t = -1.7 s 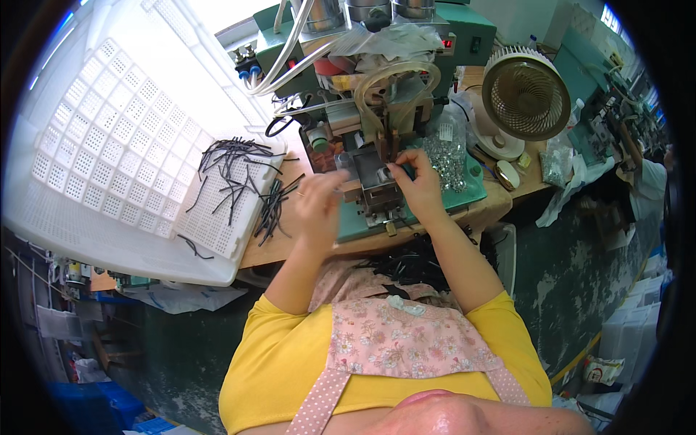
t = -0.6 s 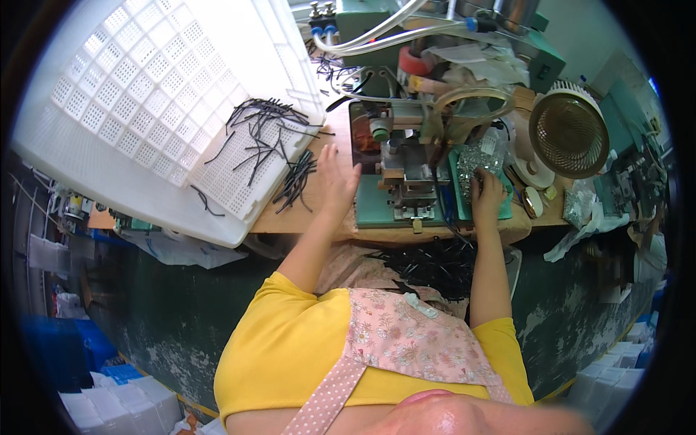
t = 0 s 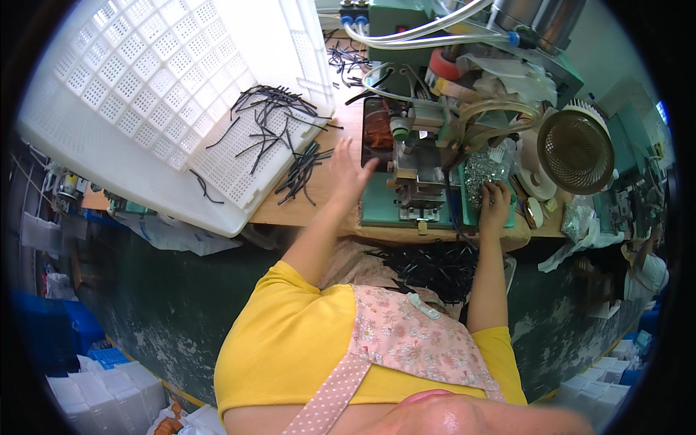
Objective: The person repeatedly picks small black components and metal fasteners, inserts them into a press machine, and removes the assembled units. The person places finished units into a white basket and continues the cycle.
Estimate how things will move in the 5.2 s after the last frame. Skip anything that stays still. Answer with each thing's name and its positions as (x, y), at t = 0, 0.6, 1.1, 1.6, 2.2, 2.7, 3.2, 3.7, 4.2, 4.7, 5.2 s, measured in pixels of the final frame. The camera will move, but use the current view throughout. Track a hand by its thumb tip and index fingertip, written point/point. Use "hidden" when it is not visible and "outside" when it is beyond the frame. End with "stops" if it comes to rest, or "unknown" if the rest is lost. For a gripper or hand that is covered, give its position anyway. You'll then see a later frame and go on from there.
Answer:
black cord: hidden (313, 120) (373, 119) (367, 122) (356, 120) (322, 150) (323, 156) (351, 143) (399, 188) (436, 227) (440, 207)
left hand: (374, 161)/(349, 140) (316, 125)/(317, 121) (401, 134)/(408, 120) (396, 133)/(406, 124) (391, 128)/(399, 121) (353, 154)/(363, 148) (349, 161)/(357, 154) (386, 146)/(394, 137) (434, 201)/(451, 194) (444, 210)/(456, 204) (360, 170)/(379, 158)
right hand: (486, 188)/(489, 185) (460, 171)/(460, 162) (443, 169)/(452, 163) (452, 171)/(456, 164) (458, 169)/(460, 162) (484, 193)/(485, 188) (490, 188)/(492, 181) (468, 177)/(472, 169) (448, 169)/(458, 164) (463, 190)/(464, 182) (477, 190)/(480, 183)

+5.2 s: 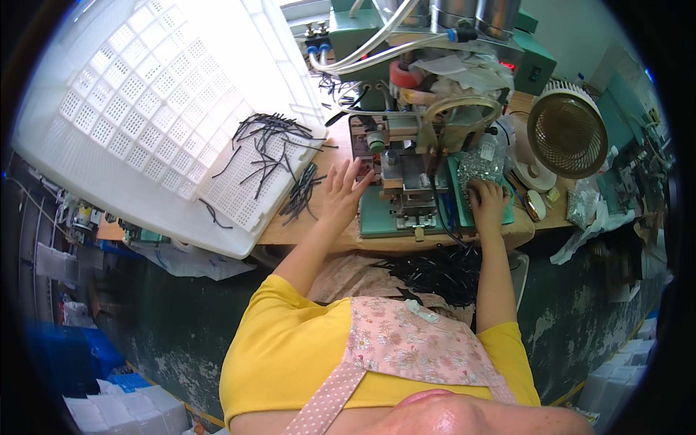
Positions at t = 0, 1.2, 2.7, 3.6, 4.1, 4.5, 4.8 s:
black cord: hidden (329, 149) (438, 217) (438, 217) hidden hidden hidden
black cord: hidden hidden hidden (313, 152) (378, 189) (446, 232) (440, 216)
left hand: (356, 186)/(372, 172) (336, 159)/(336, 144) (341, 183)/(344, 172) (319, 162)/(320, 156) (431, 214)/(445, 206) (435, 215)/(447, 206) (412, 214)/(421, 203)
right hand: (473, 190)/(475, 183) (435, 176)/(441, 168) (480, 188)/(483, 182) (452, 178)/(454, 170) (438, 176)/(444, 170) (492, 203)/(494, 193) (480, 190)/(481, 183)

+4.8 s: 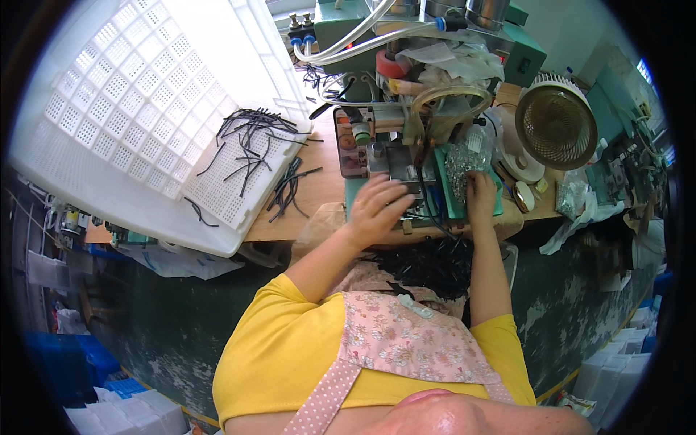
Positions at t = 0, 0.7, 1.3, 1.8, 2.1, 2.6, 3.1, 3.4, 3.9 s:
black cord: hidden hidden (290, 162) (283, 149) (398, 192) (430, 215) (427, 208) stops
left hand: (400, 207)/(408, 195) (320, 151)/(321, 132) (287, 148)/(291, 152) (294, 154)/(290, 140) (383, 205)/(392, 202) (425, 215)/(433, 209) (369, 188)/(374, 169) (337, 169)/(339, 145) (291, 180)/(283, 184)
right hand: (468, 182)/(468, 175) (468, 180)/(471, 176) (430, 169)/(434, 163) (453, 174)/(462, 165) (474, 195)/(474, 185) (489, 183)/(491, 174) (466, 181)/(467, 174) stops

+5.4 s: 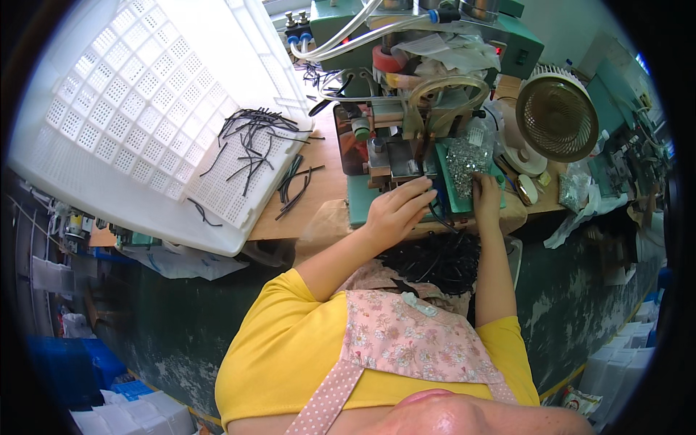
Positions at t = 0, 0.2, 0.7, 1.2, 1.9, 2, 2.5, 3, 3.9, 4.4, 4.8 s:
black cord: hidden hidden hidden (295, 166) (364, 118) (405, 147) (446, 212) (441, 206) (441, 206) (441, 206) hidden
black cord: hidden hidden hidden hidden hidden hidden hidden hidden (307, 157) (341, 133) (349, 136)
left hand: (421, 207)/(427, 194) (406, 270)/(412, 265) (362, 260)/(368, 249) (297, 171)/(291, 170) (358, 135)/(364, 122) (380, 161)/(386, 143) (422, 198)/(432, 187) (375, 194)/(367, 168) (306, 166)/(303, 164) (347, 143)/(354, 133) (367, 145)/(373, 134)
right hand: (474, 183)/(474, 174) (470, 174)/(469, 169) (471, 174)/(472, 168) (459, 168)/(462, 162) (419, 160)/(428, 157) (420, 159)/(430, 156) (487, 188)/(490, 177) (469, 174)/(469, 167) (461, 176)/(465, 171) (427, 161)/(429, 151) (417, 160)/(428, 155)

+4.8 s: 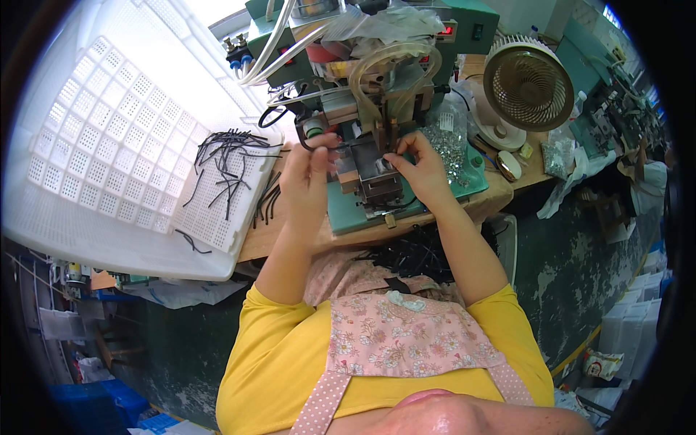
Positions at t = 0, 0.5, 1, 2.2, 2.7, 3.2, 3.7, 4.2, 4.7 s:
black cord: (310, 148) (411, 213) (405, 203) (405, 203) hidden hidden hidden hidden hidden
black cord: hidden hidden hidden (265, 157) (412, 211) (414, 211) (406, 203) stops
black cord: hidden hidden hidden (290, 195) (290, 195) (290, 195) (292, 186) (282, 170) (275, 160)
left hand: (329, 153)/(333, 142) (401, 200)/(408, 187) (373, 202)/(371, 180) (272, 162)/(270, 157) (402, 199)/(409, 188) (404, 198)/(409, 189) (296, 187)/(292, 181) (283, 173)/(280, 174) (286, 167)/(288, 155)
right hand: (386, 158)/(397, 150) (465, 167)/(468, 157) (447, 162)/(446, 156) (404, 157)/(406, 149) (415, 154)/(421, 147) (457, 174)/(457, 163) (446, 162)/(445, 153) (448, 162)/(449, 158) (442, 157)/(441, 152)

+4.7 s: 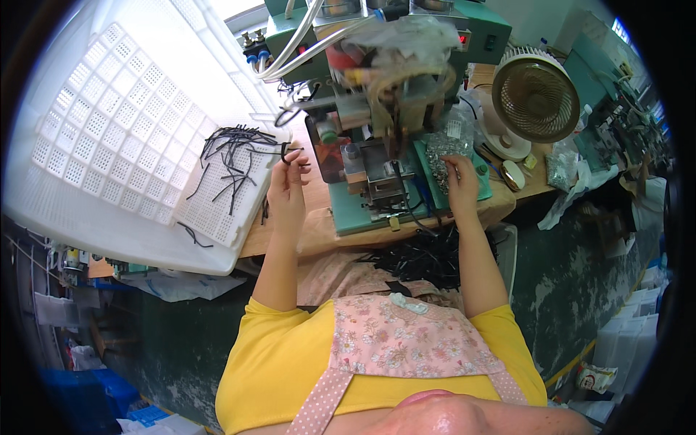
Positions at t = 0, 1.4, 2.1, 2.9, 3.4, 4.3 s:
black cord: (284, 157) (403, 211) (419, 214) (411, 202) (411, 202) hidden
black cord: hidden (268, 194) (268, 194) (277, 186) (266, 170) (418, 214)
left hand: (295, 165)/(297, 153) (392, 198)/(407, 188) (401, 203)/(410, 190) (285, 184)/(283, 187) (274, 170)/(269, 162) (405, 198)/(414, 190)
right hand: (448, 164)/(447, 158) (403, 160)/(414, 151) (437, 171)/(436, 161) (449, 164)/(447, 158) (445, 166)/(447, 161) (439, 156)/(448, 148)

